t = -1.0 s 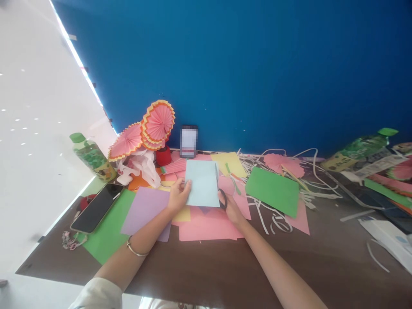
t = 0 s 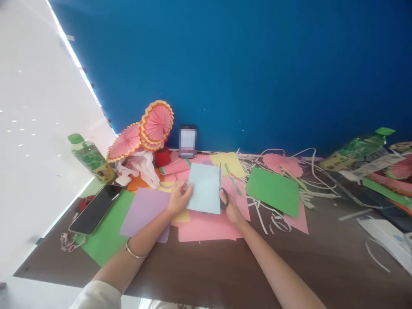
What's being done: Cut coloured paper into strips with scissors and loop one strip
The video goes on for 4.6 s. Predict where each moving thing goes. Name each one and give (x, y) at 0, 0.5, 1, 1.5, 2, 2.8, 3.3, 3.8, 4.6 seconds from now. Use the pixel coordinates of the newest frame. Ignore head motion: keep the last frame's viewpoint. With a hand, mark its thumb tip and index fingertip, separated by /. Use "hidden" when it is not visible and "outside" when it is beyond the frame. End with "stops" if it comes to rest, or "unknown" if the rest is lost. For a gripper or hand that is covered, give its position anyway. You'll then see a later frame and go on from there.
light blue paper sheet: (204, 188) (204, 189) (204, 190) (202, 188) (187, 173) (253, 183) (282, 178) (259, 169) (259, 169)
black-handled scissors: (222, 193) (222, 193) (222, 192) (223, 189) (248, 183) (267, 186) (281, 189) stops
left hand: (194, 184)/(190, 190) (194, 186)/(190, 192) (194, 187)/(189, 193) (191, 184)/(188, 189) (179, 175)/(178, 182) (188, 182)/(193, 182) (184, 180)/(187, 176) (181, 188)/(183, 188) (175, 187)/(172, 189)
right hand: (220, 188)/(213, 196) (219, 189)/(213, 195) (221, 188)/(219, 201) (223, 186)/(220, 197) (246, 185)/(248, 189) (262, 185)/(269, 180) (289, 188)/(291, 190) (288, 188)/(286, 183) (282, 207)/(278, 198)

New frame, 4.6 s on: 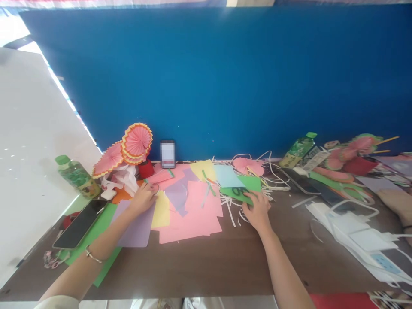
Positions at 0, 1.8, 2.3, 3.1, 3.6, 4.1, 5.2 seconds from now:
white tape roll: hidden (172, 192) (167, 200) (156, 192) (171, 197) (168, 197) (165, 196)
black and yellow glue gun: hidden (230, 188) (188, 194) (185, 199) (187, 194) (194, 188) (236, 181)
left hand: (157, 194)/(155, 197) (166, 193)/(172, 190) (158, 190)/(158, 197) (150, 180)/(147, 191) (158, 185)/(159, 199) (157, 186)/(157, 199) unknown
right hand: (246, 202)/(243, 194) (237, 188)/(238, 195) (185, 198)/(185, 194) (184, 208)/(184, 198) (180, 204)/(187, 197) (192, 196)/(196, 190) (233, 189)/(239, 184)

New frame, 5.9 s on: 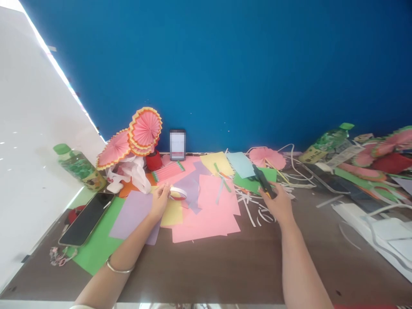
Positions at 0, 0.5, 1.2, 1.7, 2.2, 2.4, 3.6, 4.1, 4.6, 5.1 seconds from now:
white tape roll: (177, 193) (178, 194) (171, 192) (167, 191) (172, 191) (172, 191) (171, 195) stops
black and yellow glue gun: (265, 183) (287, 195) (292, 196) (201, 193) (198, 204) (198, 204) (199, 208) stops
right hand: (263, 189)/(267, 183) (283, 203)/(289, 196) (286, 202)/(289, 200) (206, 203)/(203, 192) (201, 211)/(200, 205) (201, 211)/(199, 206) (202, 214)/(200, 210) (202, 215)/(200, 211) stops

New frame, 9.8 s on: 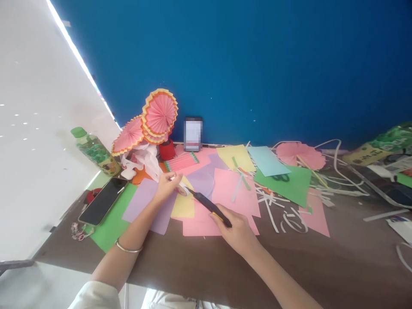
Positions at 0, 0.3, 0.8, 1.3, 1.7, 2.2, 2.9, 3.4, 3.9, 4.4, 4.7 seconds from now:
white tape roll: (181, 187) (180, 185) (179, 185) (184, 184) (188, 183) (187, 183) (186, 184) (179, 179) (196, 193) (214, 196) (212, 197)
black and yellow glue gun: (210, 207) (210, 206) (209, 206) (213, 203) (219, 196) (217, 196) (217, 198) (259, 175) (293, 195) stops
right hand: (213, 214)/(212, 213) (214, 215)/(212, 212) (214, 215)/(212, 213) (216, 209)/(215, 207) (220, 203)/(217, 202) (219, 204)/(216, 204) (218, 207)/(215, 206) (259, 192)/(265, 175) (230, 199)/(228, 191) (224, 199)/(220, 201) (227, 207)/(220, 199)

